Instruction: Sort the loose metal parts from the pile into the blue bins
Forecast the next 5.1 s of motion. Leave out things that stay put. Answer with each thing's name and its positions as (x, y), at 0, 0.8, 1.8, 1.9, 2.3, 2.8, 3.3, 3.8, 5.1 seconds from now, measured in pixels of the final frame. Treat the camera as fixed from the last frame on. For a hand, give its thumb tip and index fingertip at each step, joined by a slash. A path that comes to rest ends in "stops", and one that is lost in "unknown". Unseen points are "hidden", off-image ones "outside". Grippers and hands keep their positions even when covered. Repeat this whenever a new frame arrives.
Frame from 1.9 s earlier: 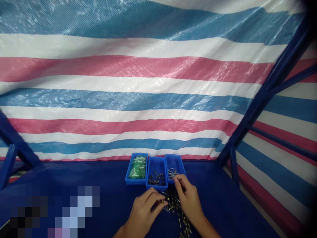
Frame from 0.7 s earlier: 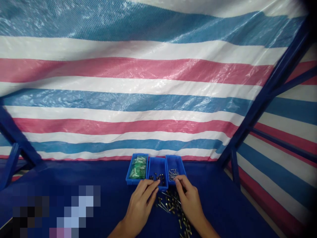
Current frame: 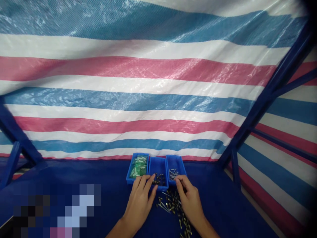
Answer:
left hand: (155, 186)/(157, 174) (157, 190)/(160, 182) (169, 215)/(172, 208) (168, 213)/(171, 207) (166, 215)/(167, 207) (165, 211)/(168, 209) (167, 204)/(171, 203) (161, 203)/(171, 202) (165, 203)/(164, 206)

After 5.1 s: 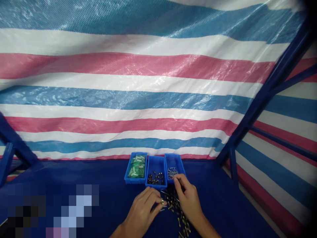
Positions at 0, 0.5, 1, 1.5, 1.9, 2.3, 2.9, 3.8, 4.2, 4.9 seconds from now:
small black and brass fitting: (163, 202) (156, 191) (150, 181) (150, 176) (151, 179) (151, 178) (151, 178) hidden hidden hidden
left hand: (163, 202)/(162, 205) (155, 194)/(162, 187) (150, 182)/(152, 185) (148, 179)/(152, 177) (150, 181)/(150, 184) (151, 181)/(151, 183) (150, 181)/(150, 184) (154, 187)/(155, 187) (168, 231)/(166, 205) (159, 209)/(155, 200)

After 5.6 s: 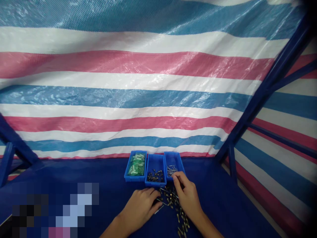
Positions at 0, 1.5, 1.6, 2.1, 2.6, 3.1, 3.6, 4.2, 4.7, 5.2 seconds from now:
long silver pin: (159, 209) (164, 218) (166, 219) (174, 216) stops
long silver pin: (162, 202) (164, 205) (164, 204) (163, 204) (164, 209) (163, 210) (163, 210) (164, 214) (164, 214) (162, 211)
left hand: (160, 204)/(161, 200) (160, 204)/(163, 206) (160, 204)/(163, 206) (158, 199)/(165, 198) (160, 203)/(166, 202) (160, 201)/(167, 201) (160, 202)/(163, 202) (160, 199)/(165, 198) (160, 198)/(165, 198) (159, 197)/(168, 190)

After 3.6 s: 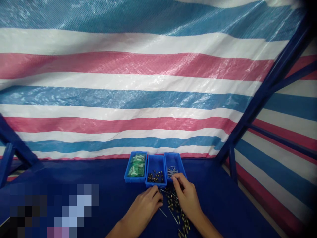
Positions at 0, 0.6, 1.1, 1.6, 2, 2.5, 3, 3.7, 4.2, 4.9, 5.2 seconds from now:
small black and brass fitting: hidden hidden hidden hidden (161, 193) (159, 191) (157, 189) (150, 179) (149, 175) hidden hidden
left hand: (160, 204)/(163, 203) (160, 200)/(165, 199) (160, 199)/(165, 199) (160, 198)/(168, 192) (159, 198)/(163, 189) (151, 191)/(159, 181) (155, 191)/(159, 187) (148, 180)/(151, 178) (147, 177)/(149, 176) (156, 192)/(155, 195) (155, 190)/(153, 195)

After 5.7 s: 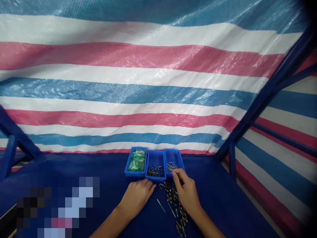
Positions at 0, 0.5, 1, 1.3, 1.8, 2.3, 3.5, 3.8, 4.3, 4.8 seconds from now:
left hand: (155, 184)/(152, 189) (154, 193)/(161, 192) (158, 193)/(159, 195) (158, 194)/(160, 195) (159, 198)/(163, 196) (161, 195)/(160, 194) (161, 192)/(163, 191) stops

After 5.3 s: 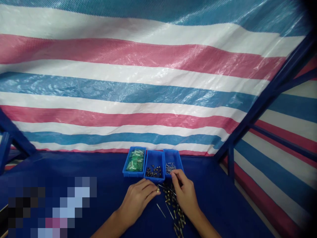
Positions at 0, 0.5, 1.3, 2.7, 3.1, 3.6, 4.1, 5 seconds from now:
small black and brass fitting: (158, 190) (157, 185) hidden hidden (151, 183) (152, 184) (152, 184) (151, 174)
left hand: (158, 192)/(159, 192) (155, 187)/(162, 181) (159, 201)/(164, 199) (154, 185)/(161, 181) (152, 183)/(159, 181) (154, 182)/(161, 171) (157, 183)/(152, 185) (149, 177)/(152, 176)

